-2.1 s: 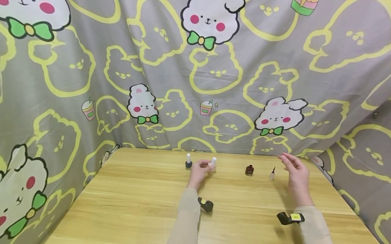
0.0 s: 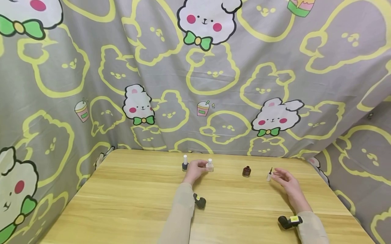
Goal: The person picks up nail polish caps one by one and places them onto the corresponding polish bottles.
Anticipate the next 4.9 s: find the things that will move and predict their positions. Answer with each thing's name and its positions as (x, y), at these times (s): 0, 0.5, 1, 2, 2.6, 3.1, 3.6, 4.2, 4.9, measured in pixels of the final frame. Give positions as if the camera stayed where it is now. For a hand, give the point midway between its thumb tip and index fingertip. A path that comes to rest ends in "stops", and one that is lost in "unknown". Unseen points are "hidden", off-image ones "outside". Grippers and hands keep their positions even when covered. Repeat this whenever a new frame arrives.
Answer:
left hand: (209, 168) (208, 166) (209, 167) (225, 170) (235, 174) (243, 173) (247, 172) (251, 173) (251, 175)

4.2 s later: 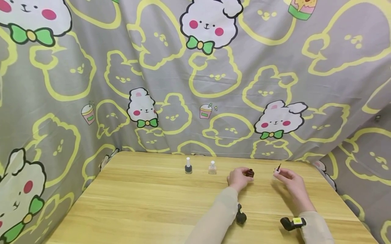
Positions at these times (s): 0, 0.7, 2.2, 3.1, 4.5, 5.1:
dark red nail polish bottle: (249, 174) (250, 175) (240, 179) (231, 179) stops
white nail polish cap with brush: (276, 173) (275, 173) (267, 174) (257, 175) (252, 177) (251, 178)
left hand: (254, 176) (254, 177) (244, 183) (235, 182) stops
right hand: (277, 173) (275, 172) (266, 173) (256, 175) (249, 179) (248, 181)

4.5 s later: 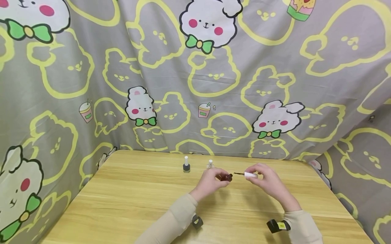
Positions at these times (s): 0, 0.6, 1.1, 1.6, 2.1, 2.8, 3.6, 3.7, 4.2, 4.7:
dark red nail polish bottle: (226, 178) (226, 179) (227, 181) (230, 185) (231, 187) (232, 187) (233, 183) stops
white nail polish cap with brush: (250, 176) (248, 177) (246, 178) (244, 181) (242, 183) (241, 183) (236, 176) (236, 176) stops
left hand: (231, 181) (232, 183) (233, 186) (235, 189) (236, 192) (237, 192) (236, 186) stops
right hand: (247, 177) (246, 179) (244, 182) (241, 184) (240, 188) (238, 184) (240, 172) (239, 173) (237, 175) (238, 177)

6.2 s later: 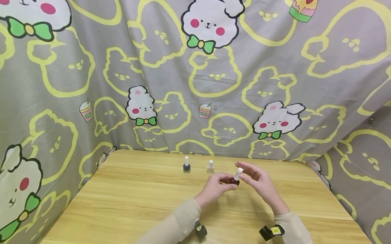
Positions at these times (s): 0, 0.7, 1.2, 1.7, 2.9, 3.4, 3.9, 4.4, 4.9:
right hand: (240, 170) (240, 175) (241, 177) (241, 177) (240, 175) (242, 178) (241, 175) stops

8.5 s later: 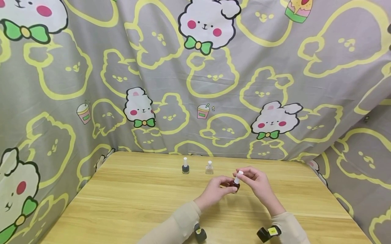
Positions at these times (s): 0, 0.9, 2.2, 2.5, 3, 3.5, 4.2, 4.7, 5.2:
dark red nail polish bottle: (235, 186) (237, 187) (236, 185) (235, 186) (235, 185) (233, 183) (232, 178) (232, 174) (233, 173)
white nail polish cap with brush: (239, 177) (240, 178) (239, 177) (238, 177) (238, 177) (236, 175) (234, 171) (233, 166) (234, 166)
left hand: (238, 187) (240, 189) (238, 187) (239, 188) (238, 188) (237, 185) (235, 180) (235, 176) (236, 175)
right hand: (239, 174) (240, 175) (240, 175) (240, 175) (239, 175) (241, 172) (251, 168) (258, 166) (258, 173)

